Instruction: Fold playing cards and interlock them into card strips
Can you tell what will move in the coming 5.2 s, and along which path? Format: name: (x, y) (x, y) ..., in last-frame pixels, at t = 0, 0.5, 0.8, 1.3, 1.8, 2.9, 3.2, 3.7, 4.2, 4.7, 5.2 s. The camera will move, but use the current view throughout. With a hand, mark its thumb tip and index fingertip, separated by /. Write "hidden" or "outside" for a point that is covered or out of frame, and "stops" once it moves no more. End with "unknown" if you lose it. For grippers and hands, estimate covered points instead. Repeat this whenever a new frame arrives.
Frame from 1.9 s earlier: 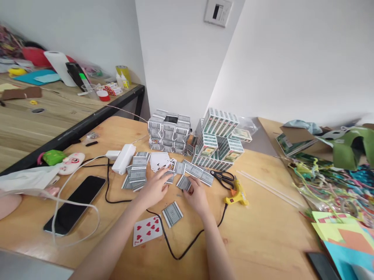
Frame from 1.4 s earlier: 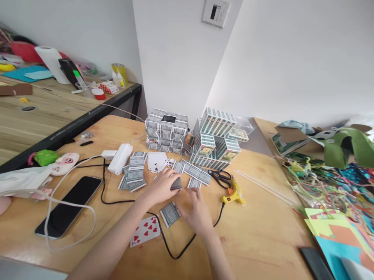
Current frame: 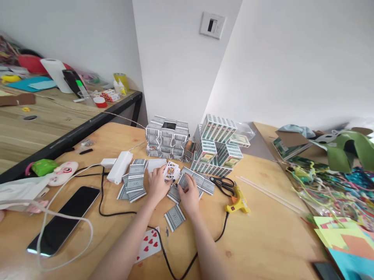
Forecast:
queen face card: (172, 171) (185, 179) (187, 179) (189, 177) (184, 177) (183, 182) stops
second face card: hidden (174, 180) (169, 176) (168, 175) (172, 172) stops
left hand: (170, 180)/(167, 167) (176, 185)/(177, 171) (169, 180)/(166, 171) (170, 177)/(168, 168) (176, 181)/(177, 172) (173, 179)/(175, 176) (174, 180)/(175, 176) (175, 181)/(176, 179) stops
right hand: (181, 185)/(184, 175) (192, 180)/(192, 182) (193, 180)/(195, 182) (193, 181)/(195, 181) (186, 182)/(182, 179) (187, 183)/(186, 182) stops

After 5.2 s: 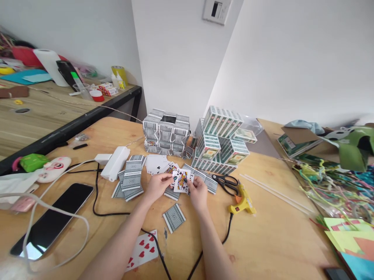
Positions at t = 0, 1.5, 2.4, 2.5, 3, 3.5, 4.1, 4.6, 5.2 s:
left hand: (174, 179)/(176, 179) (179, 181)/(178, 181) (176, 179)/(173, 184) (176, 178)/(172, 183) (173, 177)/(171, 185) (174, 176)/(173, 187) (175, 178)/(170, 191) (175, 179)/(171, 189) (173, 177)/(172, 184)

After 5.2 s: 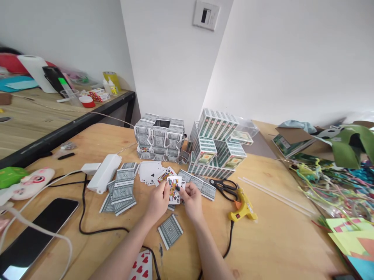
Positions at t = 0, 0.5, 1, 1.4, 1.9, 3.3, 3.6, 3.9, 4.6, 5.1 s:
left hand: (168, 185)/(168, 193) (167, 185)/(167, 192) (175, 190)/(178, 189) (174, 190)/(180, 184) (170, 190)/(179, 183) (169, 189)/(176, 185) (171, 189)/(177, 187) (174, 191)/(180, 186) (174, 192)/(179, 186) (172, 189)/(178, 186)
right hand: (179, 187)/(182, 190) (179, 187)/(177, 189) (187, 188)/(184, 186) (185, 188)/(185, 186) (185, 189)/(182, 180) (185, 189)/(182, 182) (185, 189)/(183, 182) (186, 189)/(185, 183) (186, 188)/(185, 183) (185, 188)/(181, 186)

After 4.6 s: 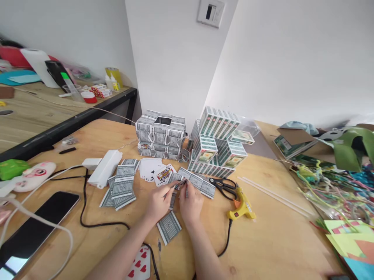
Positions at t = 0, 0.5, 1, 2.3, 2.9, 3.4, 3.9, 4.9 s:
left hand: (173, 189)/(179, 183) (171, 187)/(177, 183) (171, 187)/(176, 184) (171, 182)/(172, 177) (172, 184)/(170, 190) (171, 184)/(164, 193) stops
right hand: (186, 186)/(185, 181) (185, 185)/(180, 184) (186, 186)/(184, 178) (187, 181)/(180, 186) (181, 185)/(184, 190) (180, 185)/(180, 187) (181, 184)/(180, 184) (182, 184)/(176, 190)

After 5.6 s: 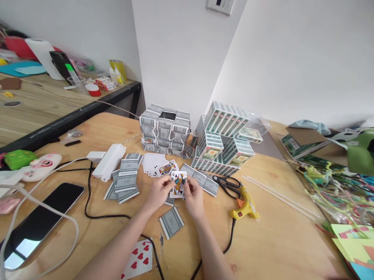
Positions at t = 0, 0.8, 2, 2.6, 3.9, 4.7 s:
left hand: (176, 182)/(168, 189) (174, 180)/(177, 175) (174, 182)/(178, 179) (173, 183)/(177, 183) (173, 179)/(175, 175) (176, 179)/(178, 181)
right hand: (184, 182)/(181, 182) (186, 181)/(184, 177) (185, 184)/(185, 182) (185, 185)/(186, 184) (184, 180)/(183, 190) (180, 183)/(179, 196)

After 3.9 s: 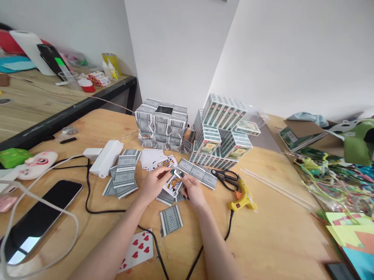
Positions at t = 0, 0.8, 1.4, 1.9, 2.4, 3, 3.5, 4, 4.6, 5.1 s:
queen face card: (174, 182) (174, 180) (173, 181) (173, 183) (174, 181) (178, 175) (181, 173) (179, 173) (178, 174) (178, 177)
left hand: (171, 173)/(173, 170) (174, 173)/(176, 175) (174, 176)/(172, 180) (171, 174)/(169, 180) (169, 172)/(170, 178) (178, 178)/(179, 167) (174, 174)/(173, 163) (179, 177)/(178, 175) (172, 174)/(172, 178) (172, 174)/(174, 177)
right hand: (182, 174)/(181, 184) (178, 177)/(177, 190) (176, 178)/(174, 191) (177, 187)/(174, 192) (177, 180)/(175, 189) (188, 173)/(187, 179) (186, 176)/(189, 171) (186, 174)/(191, 178) (184, 176)/(185, 173) (184, 175)/(184, 172)

